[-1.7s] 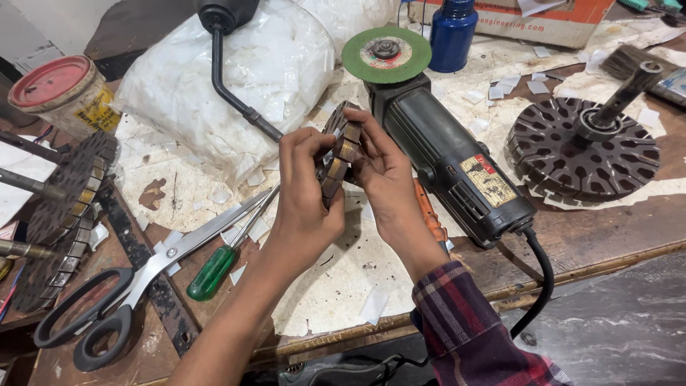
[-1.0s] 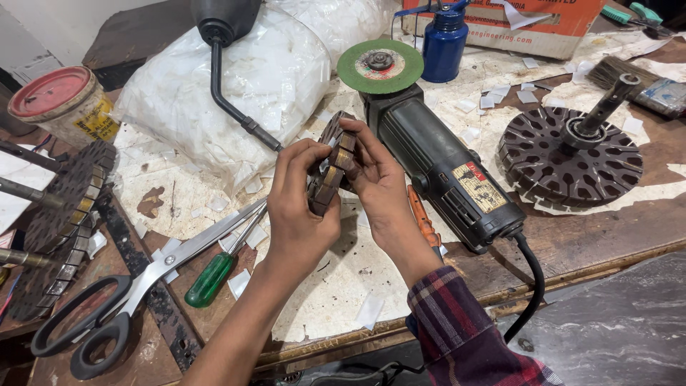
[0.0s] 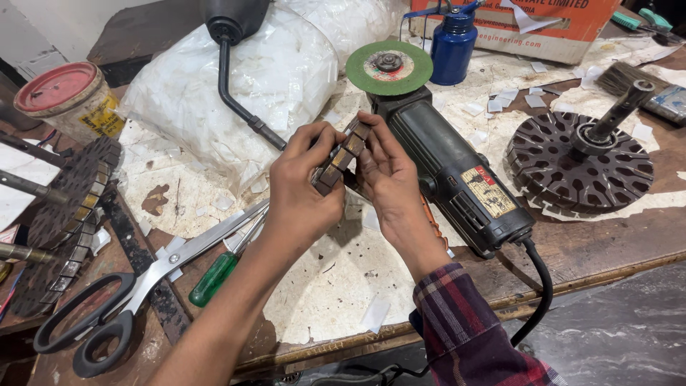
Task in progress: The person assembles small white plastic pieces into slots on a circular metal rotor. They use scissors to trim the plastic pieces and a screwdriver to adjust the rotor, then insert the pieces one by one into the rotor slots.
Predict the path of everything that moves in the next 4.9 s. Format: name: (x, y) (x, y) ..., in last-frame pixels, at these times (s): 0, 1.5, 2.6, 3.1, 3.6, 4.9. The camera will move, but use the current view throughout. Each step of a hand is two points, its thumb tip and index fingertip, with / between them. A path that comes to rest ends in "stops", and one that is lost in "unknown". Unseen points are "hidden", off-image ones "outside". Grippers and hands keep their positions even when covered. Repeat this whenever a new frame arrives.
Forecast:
dark slotted metal rotor disc: (343, 155) (333, 153) (298, 165) (307, 187) (346, 187) (336, 170)
green-handled screwdriver: (233, 255) (233, 255) (233, 255) (233, 255) (237, 256) (367, 175)
left hand: (334, 177)/(339, 134) (315, 190)/(316, 130) (352, 192)/(287, 137) (279, 262)/(270, 199) (196, 331)/(164, 298) (306, 268)/(318, 226)
right hand: (360, 153)/(361, 117) (350, 162)/(353, 107) (385, 173)/(349, 153) (347, 204)/(377, 146) (398, 213)/(426, 161) (361, 226)/(384, 174)

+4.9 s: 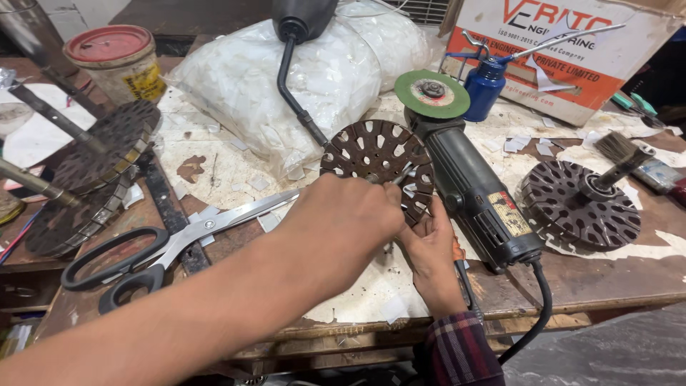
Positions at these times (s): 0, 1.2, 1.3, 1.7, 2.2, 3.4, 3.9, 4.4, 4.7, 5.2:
dark slotted metal rotor disc: (377, 174) (379, 185) (380, 182) (377, 173) (364, 167) (365, 172) (367, 171) (369, 166) (366, 161) (361, 162)
green-handled screwdriver: (394, 182) (311, 223) (296, 211) (282, 188) (275, 195) (278, 208) (280, 205) (281, 201) stops
left hand: (369, 232)/(379, 207) (294, 258)/(297, 221) (280, 244)/(276, 213) (264, 218)/(258, 187) (259, 212)/(252, 184) (262, 223)/(258, 200) (268, 218)/(262, 200) (268, 209)/(261, 190) (263, 202)/(259, 186) (262, 206)/(259, 188)
right hand: (391, 217)/(411, 184) (385, 227)/(397, 195) (385, 225)/(397, 192) (384, 214)/(398, 184) (368, 206)/(388, 174) (370, 210)/(383, 187) (373, 210)/(384, 184) (374, 206)/(390, 180) (370, 196)/(384, 175) (363, 194)/(377, 173)

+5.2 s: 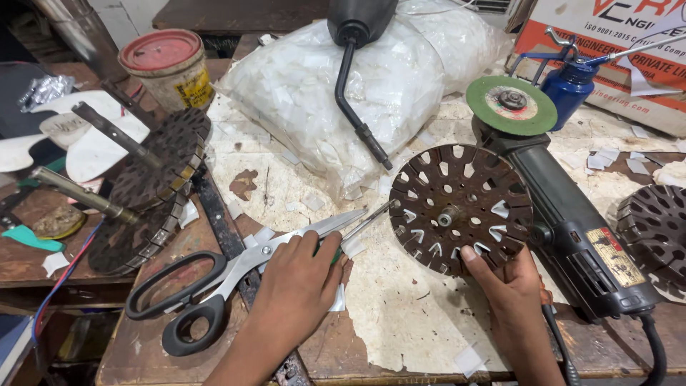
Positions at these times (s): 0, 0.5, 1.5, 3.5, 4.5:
dark slotted metal rotor disc: (461, 209) (463, 185) (443, 191) (432, 169) (444, 161)
green-handled screwdriver: (347, 238) (345, 217) (339, 226) (332, 184) (332, 214)
left hand: (341, 266)/(335, 242) (345, 234)/(340, 215) (337, 247)/(331, 230) (325, 183)/(317, 178) (257, 362)/(248, 339)
right hand: (467, 254)/(481, 222) (468, 227)/(496, 200) (449, 233)/(473, 206) (438, 193)/(438, 180) (454, 194)/(449, 185)

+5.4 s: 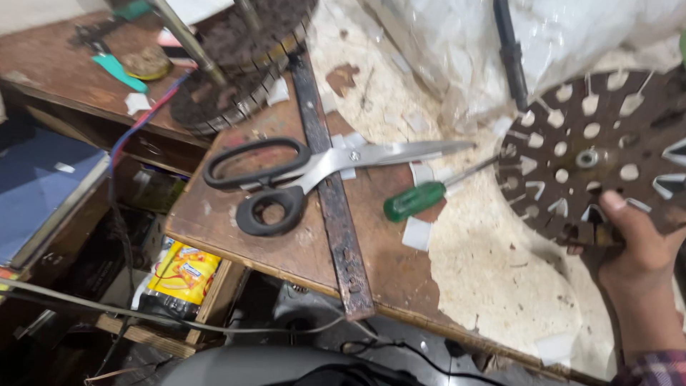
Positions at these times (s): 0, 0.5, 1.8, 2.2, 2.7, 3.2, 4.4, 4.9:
dark slotted metal rotor disc: (600, 155) (585, 161) (583, 170) (573, 162) (575, 171) (582, 169) (582, 157) (579, 163)
green-handled screwdriver: (446, 186) (446, 186) (429, 199) (424, 184) (425, 186) (434, 188) (424, 194) (424, 194)
left hand: (289, 363)/(310, 342) (283, 354)/(314, 340) (431, 217)/(415, 171) (426, 199)/(409, 180) (427, 204)/(409, 180) (437, 199)/(421, 182) (449, 83)/(453, 59) (450, 80)/(459, 73)
right hand: (611, 204)/(602, 177) (606, 200)/(589, 164) (586, 221)/(617, 200) (583, 215)/(572, 210) (580, 213)/(597, 188) (584, 205)/(614, 198) (582, 202)/(593, 187) (587, 214)/(590, 199)

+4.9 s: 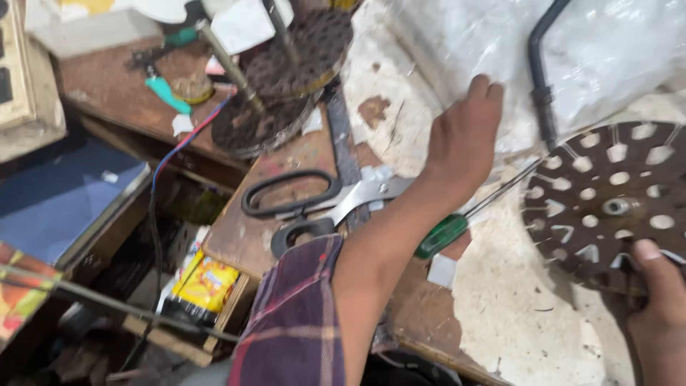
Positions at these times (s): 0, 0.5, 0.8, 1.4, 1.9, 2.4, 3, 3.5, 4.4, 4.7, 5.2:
dark slotted metal rotor disc: (620, 204) (582, 206) (598, 204) (602, 201) (618, 217) (610, 229) (606, 230) (604, 235) (605, 246) (602, 248) (601, 251)
left hand: (487, 114)/(497, 107) (473, 128)/(484, 111) (467, 131)/(482, 114) (469, 145)/(489, 118) (461, 150)/(481, 121) (480, 134)/(466, 129) (474, 121)/(456, 133) (469, 125)/(449, 138) (462, 147)/(449, 159) (469, 154)/(456, 154) (474, 158)/(462, 160)
right hand: (628, 258)/(631, 242) (602, 254)/(599, 241) (608, 252)/(603, 239) (616, 257)/(603, 255) (616, 252)/(623, 238) (607, 265)/(607, 252) (604, 266)/(600, 264) (605, 274)/(605, 253) (604, 281)/(592, 265) (604, 284)/(597, 262) (600, 288)/(600, 270)

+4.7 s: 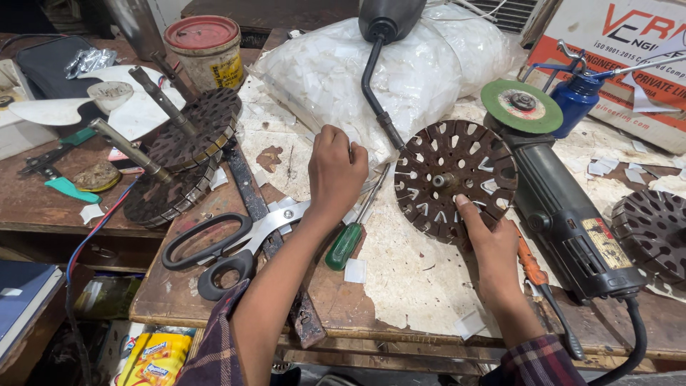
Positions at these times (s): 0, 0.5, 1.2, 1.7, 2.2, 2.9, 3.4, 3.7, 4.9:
dark slotted metal rotor disc: (456, 181) (458, 185) (461, 190) (464, 191) (473, 194) (476, 192) (478, 193) (491, 199) (494, 210)
small white plastic piece: hidden (353, 147) (363, 146) (388, 195) (417, 251) (417, 249) (422, 250) (421, 251) (424, 272)
left hand: (355, 145)/(347, 149) (358, 147)/(352, 151) (370, 150)/(363, 152) (406, 255)/(394, 263) (419, 268)/(401, 263) (420, 264)/(397, 257) (413, 257)/(411, 243) (410, 254)/(407, 246) (411, 275)/(411, 266)
right hand: (463, 202)/(459, 194) (464, 208)/(464, 199) (468, 216)/(484, 194) (472, 219)/(485, 213) (477, 227)/(488, 220) (481, 229)/(491, 222) (488, 235)/(526, 240) (523, 247)/(530, 274) (431, 279)/(434, 268)

